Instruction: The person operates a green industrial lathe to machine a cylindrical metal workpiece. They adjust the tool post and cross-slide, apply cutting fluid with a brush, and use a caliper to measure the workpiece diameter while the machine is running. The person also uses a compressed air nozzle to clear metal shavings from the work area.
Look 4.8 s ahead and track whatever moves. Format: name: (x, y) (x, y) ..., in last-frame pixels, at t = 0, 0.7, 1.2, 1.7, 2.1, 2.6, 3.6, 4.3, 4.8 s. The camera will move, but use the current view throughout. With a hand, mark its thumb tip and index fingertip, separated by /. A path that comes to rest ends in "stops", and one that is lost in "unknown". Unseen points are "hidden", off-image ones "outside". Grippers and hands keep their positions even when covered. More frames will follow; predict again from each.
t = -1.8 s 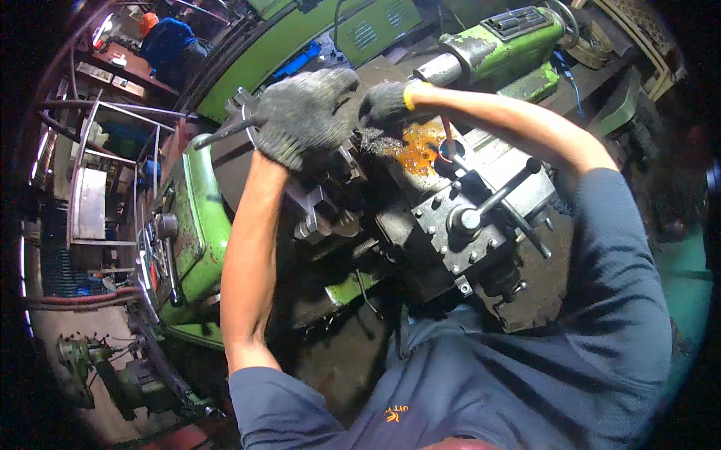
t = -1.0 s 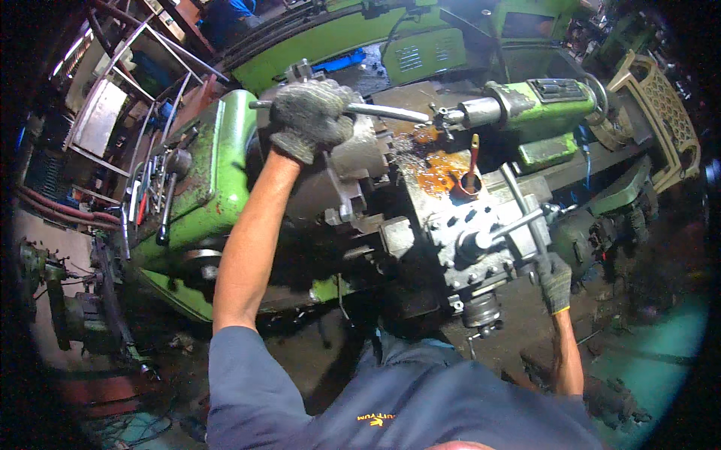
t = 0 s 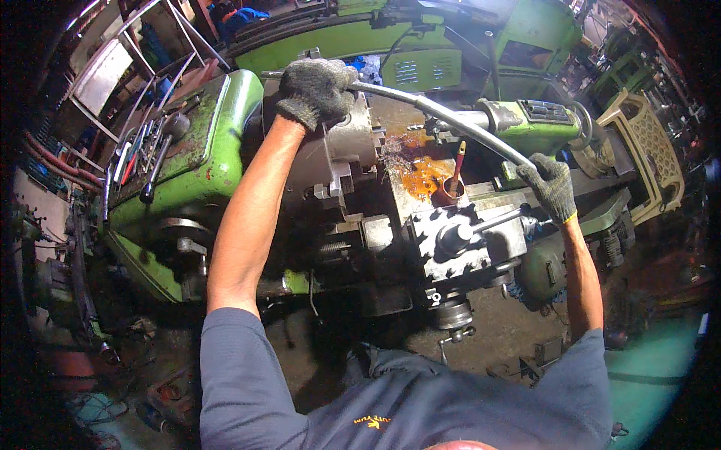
T-handle chuck key: (336, 84) (341, 70) (347, 72) (353, 67) (345, 60) (342, 67) (244, 276) (240, 271) (240, 271)
long steel extension pipe: (479, 135) (453, 101) (448, 121) (419, 154) (453, 152) (521, 260) (483, 273) stops
steel gear lever with black knob: (157, 166) (157, 166) (157, 166) (157, 166) (157, 166) (157, 166) (157, 166) (172, 151) (164, 158)
left hand: (346, 89)/(343, 83) (360, 78)/(362, 72) (359, 82)/(365, 78) (366, 83)/(378, 72) (364, 74)/(364, 66) (349, 79)/(346, 70) (246, 270)/(240, 267) (179, 155)/(181, 151) (164, 163)/(171, 163)
right hand: (522, 167)/(526, 169) (499, 127)/(509, 133) (497, 154)/(512, 169) (475, 193)/(498, 220) (504, 213)/(524, 213) (513, 293)/(516, 305) (491, 278)/(490, 278) (515, 252)/(520, 253) (509, 185)/(510, 184)

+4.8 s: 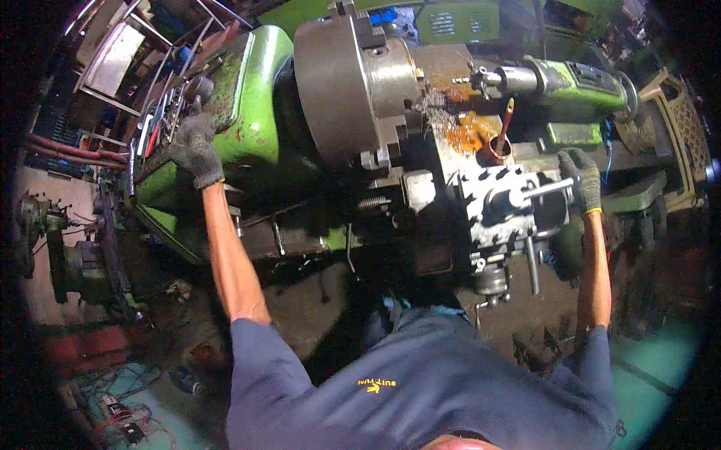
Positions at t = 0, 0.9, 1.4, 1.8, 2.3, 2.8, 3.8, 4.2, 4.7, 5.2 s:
red-handled oil brush: (506, 123) (506, 123) (506, 123) (506, 123) (515, 133) (527, 139) (494, 73) (495, 80) (477, 80) (459, 81)
steel gear lever with black knob: (194, 118) (208, 101) stops
thin bent spindle control lever: (349, 255) hidden hidden (346, 251) (339, 243) stops
left hand: (195, 123)/(202, 122) (209, 111)/(213, 113) (269, 148)/(251, 138) (358, 269)/(355, 271) (341, 261)/(338, 260) (402, 272)/(388, 265) (476, 226)/(467, 210) (477, 229)/(466, 212) stops
right hand: (563, 155)/(563, 154) (341, 31)/(346, 12) (396, 38)/(401, 20) (516, 122)/(521, 127) (506, 128)/(507, 126) (529, 133)/(527, 127) (499, 70)/(495, 69) (500, 77)/(499, 72) (480, 83)/(479, 75) (466, 84)/(463, 77)

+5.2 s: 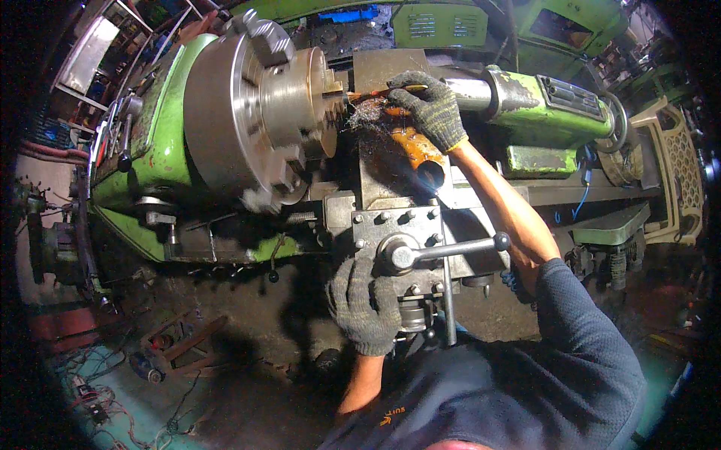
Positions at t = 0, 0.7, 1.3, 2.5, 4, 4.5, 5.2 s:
red-handled oil brush: (385, 92) (382, 92) (382, 90) (466, 172) stops
green lathe tailstock: (549, 110) (549, 110) (549, 110) (524, 116) (544, 114) (545, 111) (519, 107)
left hand: (379, 281)/(366, 257) (383, 280)/(367, 258) (385, 280)/(370, 259) (382, 278)/(335, 252) (398, 287)/(374, 276) (397, 287)/(372, 268) (395, 281)/(368, 260)
right hand: (395, 95)/(394, 87) (392, 94)/(390, 85) (387, 91)/(386, 83) (576, 153)/(576, 149) (588, 161)/(579, 158) (584, 159)/(575, 158) (571, 150)/(565, 151)

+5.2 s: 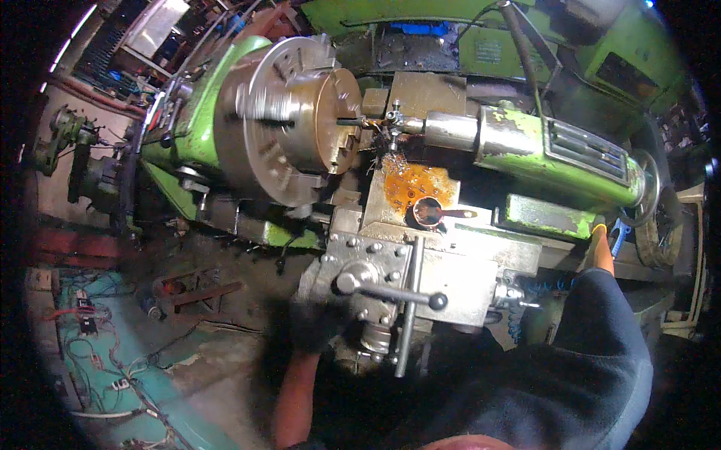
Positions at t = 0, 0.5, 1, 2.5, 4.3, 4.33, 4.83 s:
green lathe tailstock: (554, 157) (568, 164) stops
left hand: (356, 292)/(337, 266) (344, 278)/(312, 257) (331, 359)/(316, 352) (366, 239)/(368, 235) (363, 235)/(358, 230) (364, 235)/(357, 229) (361, 238)/(363, 233)
right hand: (599, 212)/(594, 212) (567, 234)/(568, 219) (392, 260)/(410, 241) (385, 256)/(387, 247) stops

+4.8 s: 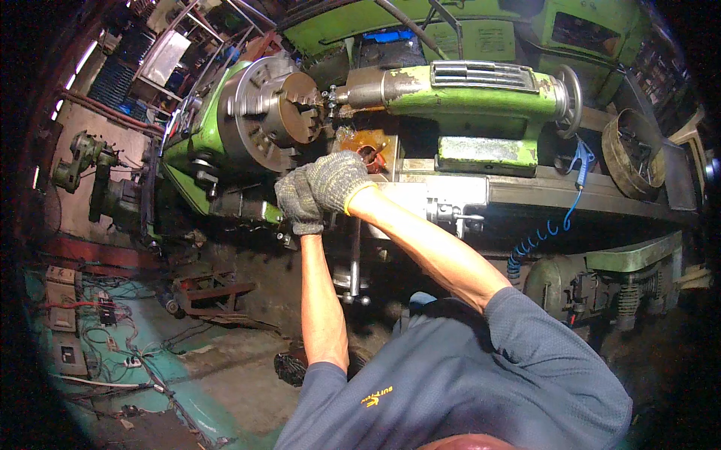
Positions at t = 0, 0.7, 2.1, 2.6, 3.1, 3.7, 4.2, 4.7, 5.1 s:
left hand: (303, 173)/(308, 174) (302, 172)/(311, 172) (307, 175)/(311, 175) (306, 176)/(310, 174) (311, 175)/(314, 176) (314, 170)/(316, 171) (322, 181)/(320, 166) (257, 251)/(256, 243) (316, 331)/(315, 332)
right hand: (315, 182)/(320, 181) (316, 183)/(321, 181) (318, 183)/(324, 182) (315, 182)/(321, 181) (323, 181)/(330, 181) (328, 179)/(338, 176) (337, 177)/(351, 167) (342, 180)/(353, 168) (343, 176)/(351, 167)

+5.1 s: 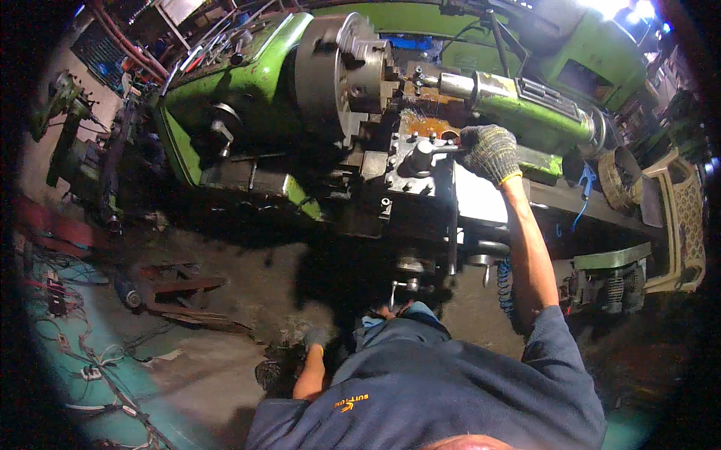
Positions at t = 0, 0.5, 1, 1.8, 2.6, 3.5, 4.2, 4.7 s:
thin bent spindle control lever: (306, 202) (306, 202) (302, 210) (303, 199) (304, 197) (305, 198) (311, 230) (311, 216)
left hand: (324, 330)/(320, 331) (321, 304)/(317, 308) (291, 217)/(303, 222) (303, 206)/(300, 210) (305, 208)/(299, 210) (305, 207)/(301, 210) (316, 246)/(314, 250) (296, 208)/(295, 206)
right hand: (457, 150)/(462, 144) (472, 158)/(482, 138) (489, 191)/(497, 189) stops

